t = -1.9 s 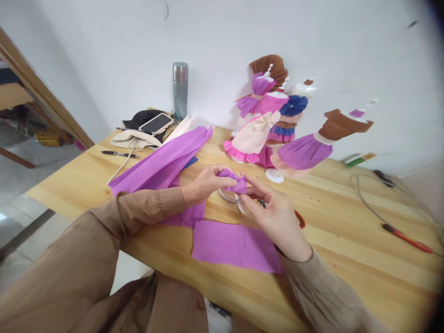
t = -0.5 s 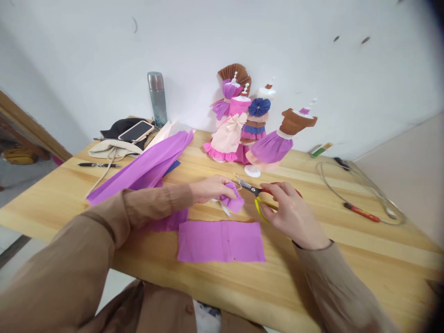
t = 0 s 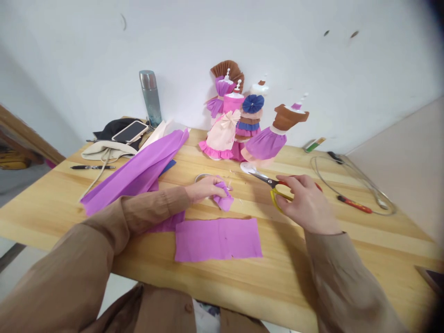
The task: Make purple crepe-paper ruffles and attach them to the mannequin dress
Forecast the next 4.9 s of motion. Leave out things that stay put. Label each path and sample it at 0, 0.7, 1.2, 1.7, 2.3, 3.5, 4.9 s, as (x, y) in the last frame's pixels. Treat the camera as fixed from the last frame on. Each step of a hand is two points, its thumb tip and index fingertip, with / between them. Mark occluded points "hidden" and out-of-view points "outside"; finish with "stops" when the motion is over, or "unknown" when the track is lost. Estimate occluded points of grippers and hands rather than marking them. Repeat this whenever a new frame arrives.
small purple crepe-paper ruffle: (223, 197) (219, 193) (220, 174) (220, 176) (220, 180) (218, 179) (215, 176)
scissors with yellow and red handles: (277, 187) (247, 170) (261, 189) (257, 193) (250, 193) (246, 190) (252, 193)
left hand: (227, 197)/(229, 195) (224, 196)/(223, 194) (225, 174)/(222, 172) (223, 177)/(222, 177) (228, 182)/(224, 183) (226, 181)/(226, 181) (220, 176)/(214, 174)
right hand: (277, 192)/(274, 177) (235, 171)/(234, 163) (253, 198)/(237, 177) (243, 201)/(232, 179) (235, 201)/(230, 182) (230, 194)/(227, 183) (236, 200)/(240, 193)

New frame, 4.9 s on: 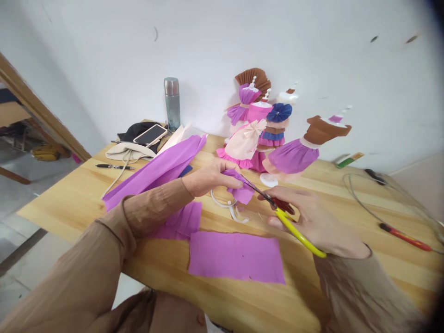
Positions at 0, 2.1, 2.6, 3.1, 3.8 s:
scissors with yellow and red handles: (281, 211) (278, 212) (275, 208) (281, 209) (271, 210)
right hand: (261, 217)/(264, 208) (258, 220)/(258, 207) (256, 213)/(256, 193) (260, 214)/(260, 198) (248, 216)/(256, 206)

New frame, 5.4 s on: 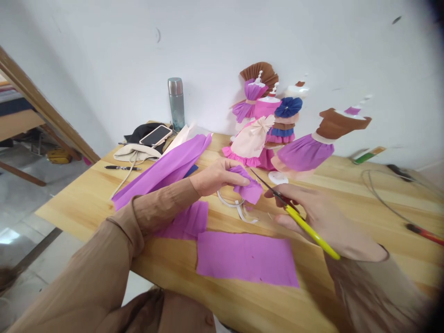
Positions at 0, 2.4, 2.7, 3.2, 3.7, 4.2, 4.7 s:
small purple crepe-paper ruffle: (247, 186) (233, 160) (241, 173) (238, 183) (237, 178) (240, 167) (239, 164)
scissors with yellow and red handles: (291, 210) (296, 228) (270, 209) stops
left hand: (253, 185)/(247, 186) (238, 157)/(229, 159) (249, 172)/(242, 173) (246, 173)/(237, 185) (245, 174)/(235, 182) (242, 158)/(242, 160) (240, 159)/(238, 160)
right hand: (266, 214)/(267, 202) (283, 205)/(282, 201) (251, 174)/(252, 166) (247, 180)/(249, 186) (243, 179)/(244, 184) (245, 164)/(252, 168) (246, 159)/(247, 161)

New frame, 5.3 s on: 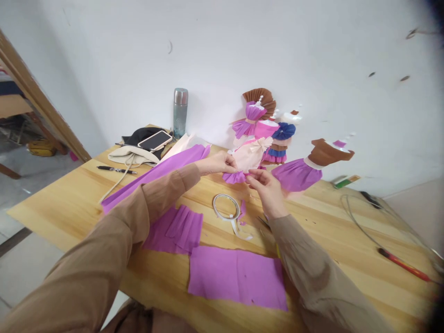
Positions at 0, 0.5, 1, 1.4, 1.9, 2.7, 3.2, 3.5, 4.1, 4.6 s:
left hand: (238, 173)/(235, 174) (239, 176)/(235, 176) (236, 171)/(242, 168) (232, 169)/(239, 163) (228, 165)/(234, 163) (227, 162)/(232, 163) stops
right hand: (245, 176)/(249, 172) (244, 179)/(248, 183) (245, 174)/(249, 180) (244, 171)/(246, 177) (245, 173)/(246, 176) (246, 173)/(246, 170) stops

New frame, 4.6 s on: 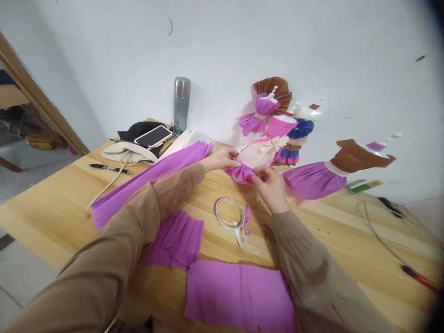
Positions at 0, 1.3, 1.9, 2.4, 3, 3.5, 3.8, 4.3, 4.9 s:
left hand: (240, 165)/(239, 158) (232, 164)/(231, 164) stops

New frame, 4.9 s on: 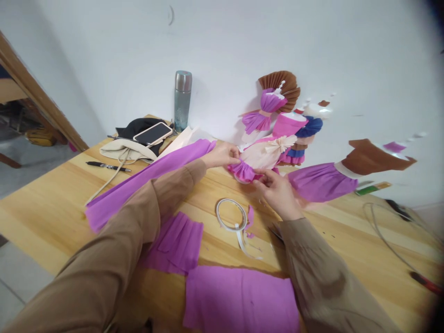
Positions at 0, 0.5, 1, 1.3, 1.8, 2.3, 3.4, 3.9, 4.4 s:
left hand: (238, 163)/(234, 163) (237, 162)/(234, 162) (237, 163)/(235, 164) (238, 161)/(235, 161) (242, 162)/(245, 155) unknown

